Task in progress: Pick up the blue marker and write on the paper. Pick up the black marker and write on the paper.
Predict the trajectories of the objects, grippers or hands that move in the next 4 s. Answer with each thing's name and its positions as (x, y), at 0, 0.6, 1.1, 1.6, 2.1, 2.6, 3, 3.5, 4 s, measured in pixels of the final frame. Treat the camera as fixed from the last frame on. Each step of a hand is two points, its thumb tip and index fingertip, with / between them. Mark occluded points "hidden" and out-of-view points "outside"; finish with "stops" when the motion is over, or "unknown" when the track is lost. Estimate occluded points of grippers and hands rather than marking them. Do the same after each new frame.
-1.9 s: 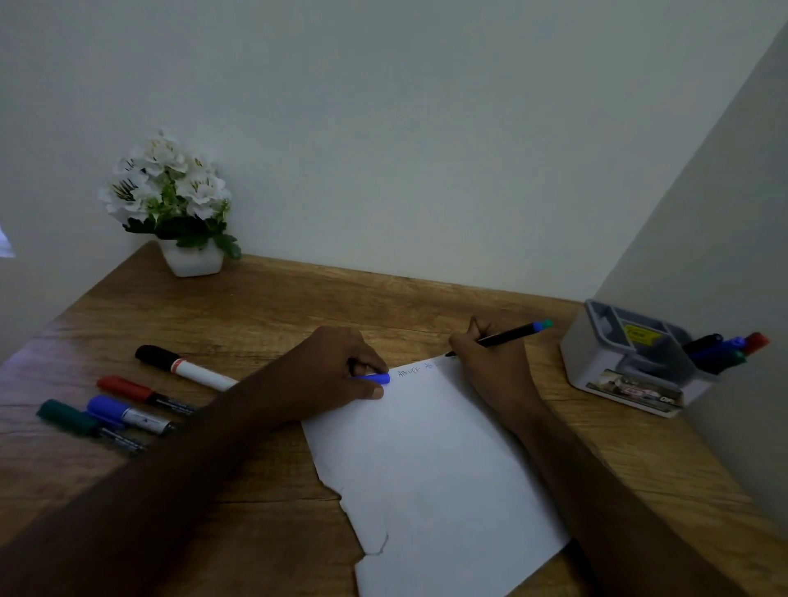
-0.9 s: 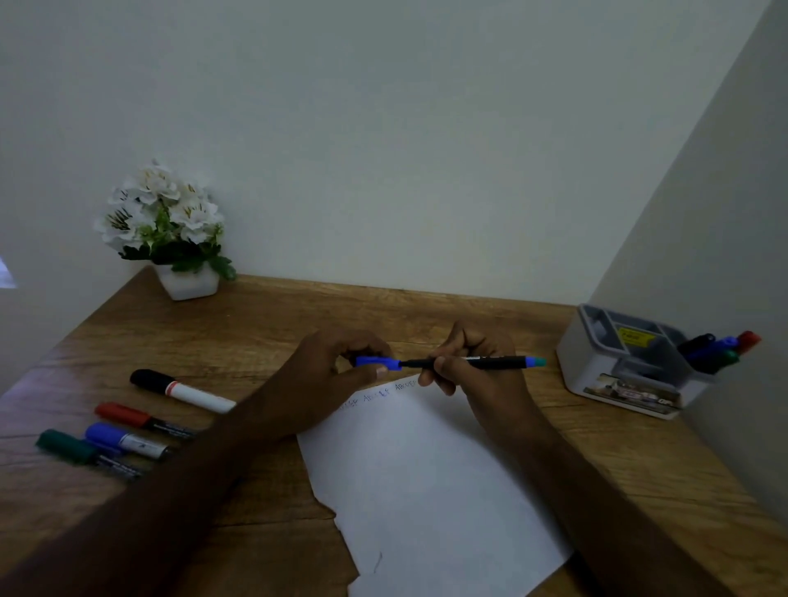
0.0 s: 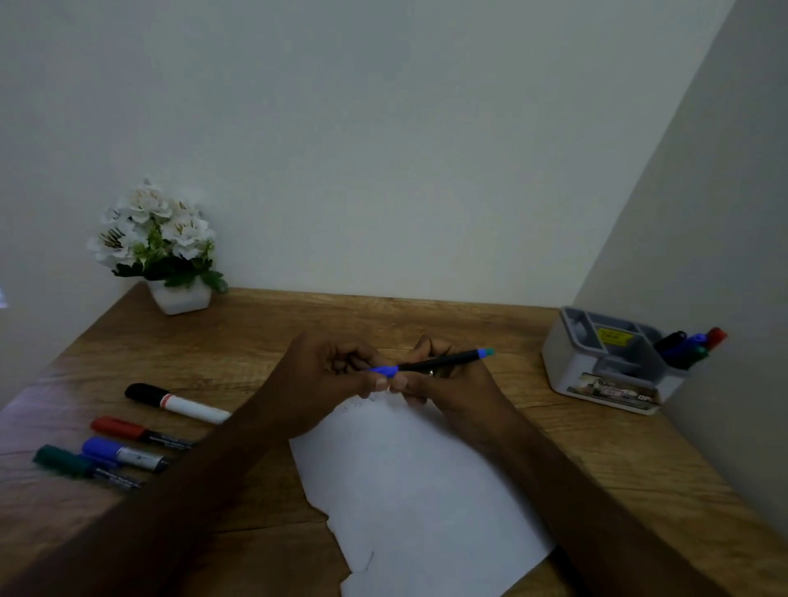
thin black marker with blue band: (431, 363) (448, 314) (707, 283) (681, 329) hidden hidden hidden hidden hidden
blue marker cap: (384, 370) (489, 338) (737, 250) (692, 301) hidden hidden hidden hidden hidden
white-barrelled black marker: (185, 406) (185, 406) (185, 406) (185, 406) (185, 406) (185, 406) (182, 404) (297, 373) hidden
black marker cap: (144, 394) (144, 394) (144, 394) (144, 394) (144, 394) (141, 394) (138, 394) (252, 354) hidden
left hand: (383, 379)/(387, 366) (434, 354)/(424, 351) (579, 327)/(564, 322) (610, 326)/(597, 325) (535, 322)/(521, 324) (196, 368)/(191, 378) (130, 394)/(138, 386) (281, 363)/(281, 365) (325, 376)/(318, 371)
right hand: (392, 381)/(402, 372) (466, 326)/(454, 336) (707, 258)/(719, 259) (671, 315)/(687, 309) (587, 296)/(592, 294) (247, 406)/(245, 412) (181, 409)/(194, 396) (282, 385)/(285, 360) (325, 392)/(327, 392)

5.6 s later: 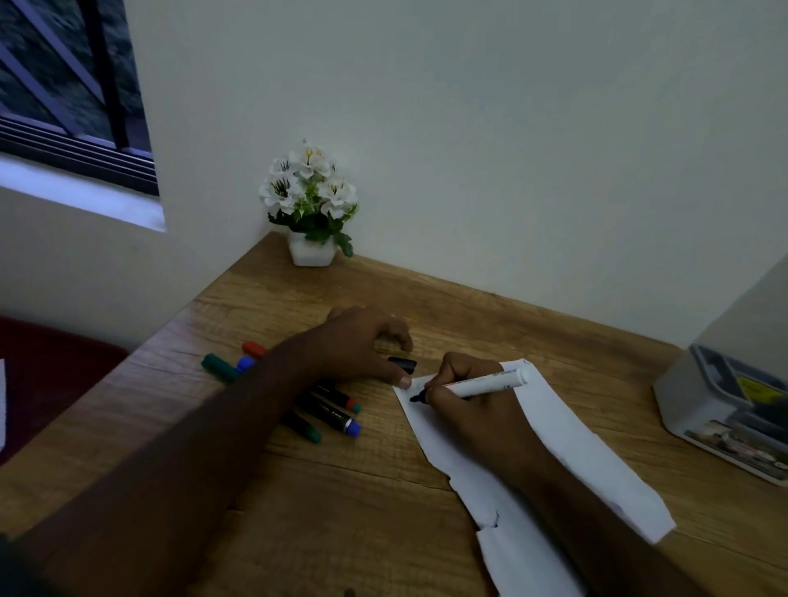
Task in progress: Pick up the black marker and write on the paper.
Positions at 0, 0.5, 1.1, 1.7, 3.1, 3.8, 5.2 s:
white-barrelled black marker: (474, 386) (468, 389) (467, 388) (470, 384) (480, 381) (489, 377) (487, 378)
right hand: (430, 385)/(428, 398) (423, 383)/(430, 405) (422, 380)/(439, 408) (427, 380)/(446, 399) (436, 377)/(452, 397) (443, 375)/(458, 393) (443, 376)/(460, 391)

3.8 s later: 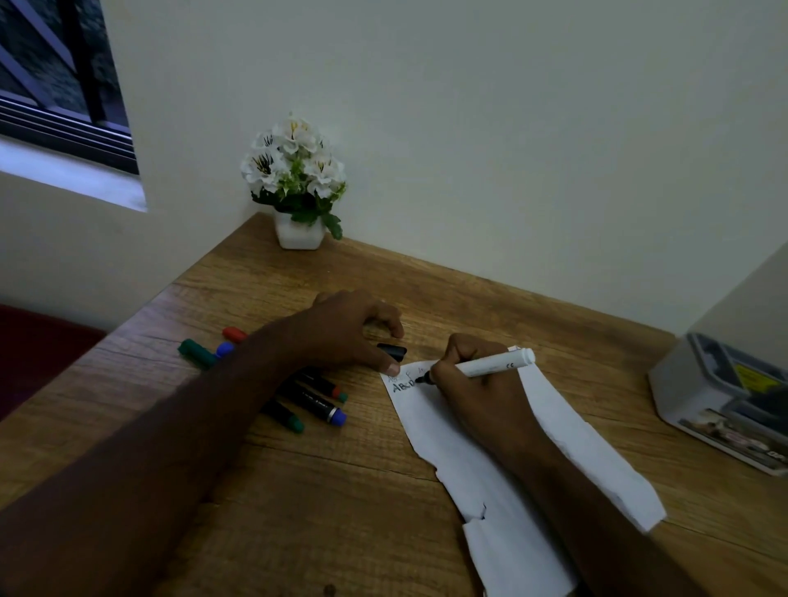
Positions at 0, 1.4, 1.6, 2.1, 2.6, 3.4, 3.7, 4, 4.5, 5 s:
white-barrelled black marker: (480, 366) (478, 367) (480, 367) (501, 353) (511, 349) (507, 337) (513, 339) (553, 288) (757, 325) (759, 373)
black marker cap: (392, 351) (392, 352) (391, 352) (402, 334) (424, 323) (445, 325) (453, 329) (505, 322) outside outside
left hand: (401, 370)/(404, 332) (401, 370)/(404, 332) (401, 369)/(406, 332) (400, 343)/(411, 326) (428, 328)/(445, 326) (443, 330)/(449, 327) (453, 338)/(459, 334) (479, 347)/(483, 336) (678, 344)/(648, 354) (717, 369)/(686, 375)
right hand: (433, 363)/(449, 382) (433, 363)/(450, 379) (435, 363)/(451, 381) (460, 335)/(462, 357) (486, 334)/(478, 350) (487, 326)/(490, 348) (485, 333)/(486, 343) (514, 305)/(494, 299) outside (778, 363)/(787, 356)

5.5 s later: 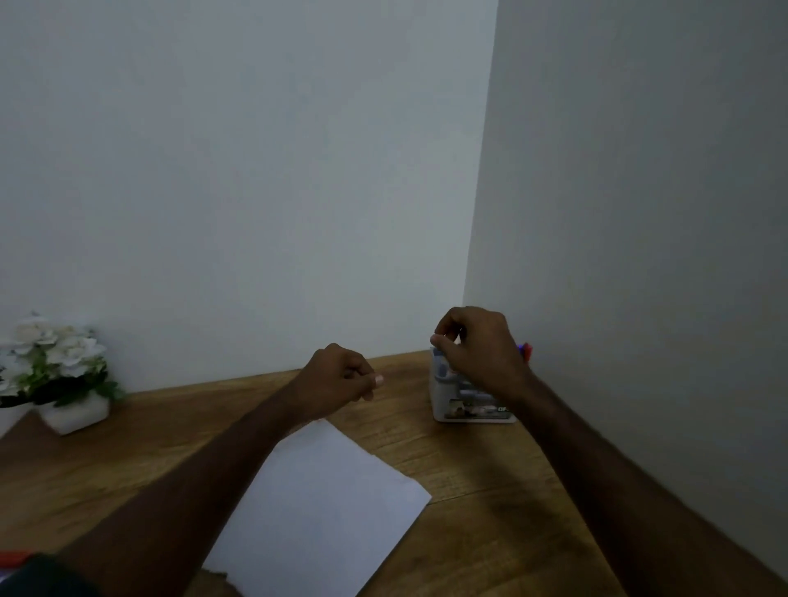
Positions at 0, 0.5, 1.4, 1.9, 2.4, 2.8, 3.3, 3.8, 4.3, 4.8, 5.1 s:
thin black marker with red band: (23, 558) (23, 558) (108, 483) (187, 451) (255, 423) (250, 453) (253, 450) (256, 439) (205, 462) (167, 523) (197, 451)
red marker cap: (15, 558) (15, 558) (153, 465) (208, 467) (258, 469) (248, 475) (224, 476) stops
left hand: (382, 376)/(375, 389) (137, 446)/(129, 462) (132, 474)/(141, 461) (224, 440)/(222, 433) (246, 473)/(249, 459) (244, 486)/(245, 456) (228, 487)/(232, 444) stops
right hand: (432, 338)/(437, 337) (177, 467)/(180, 468) (178, 458)/(175, 458) (220, 447)/(228, 445) (301, 407)/(270, 414) (284, 463)/(281, 428) (263, 446)/(248, 448) (263, 453)/(261, 460) (277, 423)/(268, 449) (218, 509)/(211, 500) (255, 448)/(237, 447)

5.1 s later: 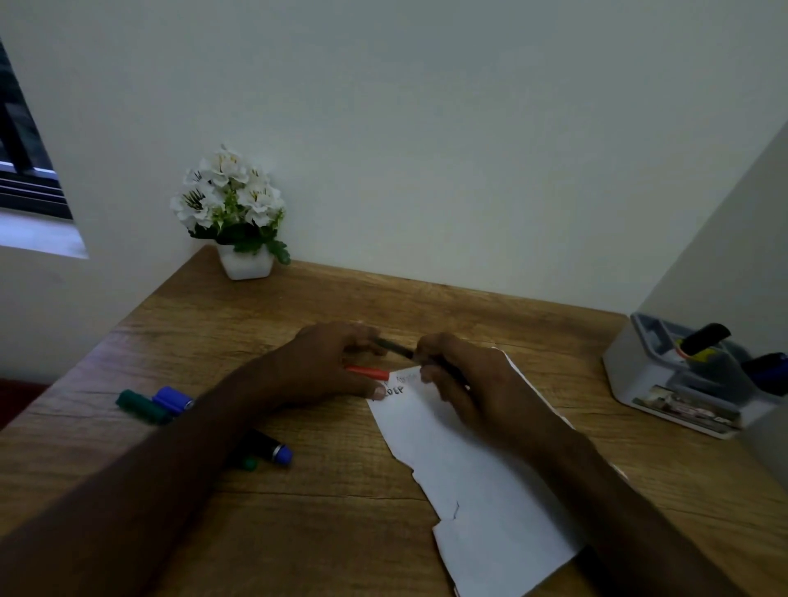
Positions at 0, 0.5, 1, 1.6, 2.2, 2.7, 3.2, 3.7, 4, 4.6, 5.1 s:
thin black marker with red band: (421, 358) (481, 363) (482, 368) (468, 367) (465, 369) (467, 368) (469, 367) (472, 367) (471, 365) (474, 364) (480, 361)
right hand: (431, 363)/(415, 357) (456, 330)/(435, 351) (431, 377)/(426, 380) (425, 369)/(433, 384) (423, 368)/(432, 382) (426, 366)/(437, 384) (429, 367)/(439, 385) (431, 369)/(444, 385) (429, 366)/(441, 382) (432, 366)/(446, 383) (433, 364)/(452, 380)

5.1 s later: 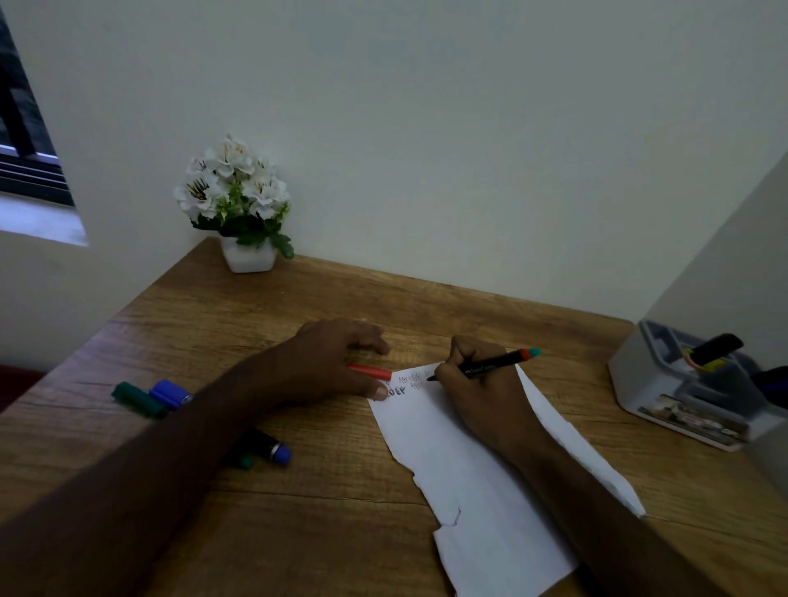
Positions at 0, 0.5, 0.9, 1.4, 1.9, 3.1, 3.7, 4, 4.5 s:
thin black marker with red band: (485, 364) (484, 365) (482, 366) (486, 362) (484, 363) (500, 364) (493, 362) (490, 335) (639, 265)
red marker cap: (371, 372) (371, 371) (371, 373) (372, 371) (371, 371) (404, 348) (427, 368) (438, 348) hidden
left hand: (388, 393)/(393, 344) (388, 392)/(394, 345) (389, 394)/(392, 344) (387, 392)/(393, 344) (387, 393)/(392, 344) (405, 345)/(422, 344) (428, 362)/(437, 377) (441, 345)/(448, 354) (565, 322)/(557, 339)
right hand: (438, 366)/(456, 383) (438, 368)/(462, 385) (438, 366)/(455, 383) (443, 364)/(459, 381) (442, 366)/(459, 381) (462, 354)/(456, 366) (442, 358)/(451, 374) (444, 355)/(442, 346) (651, 293)/(662, 282)

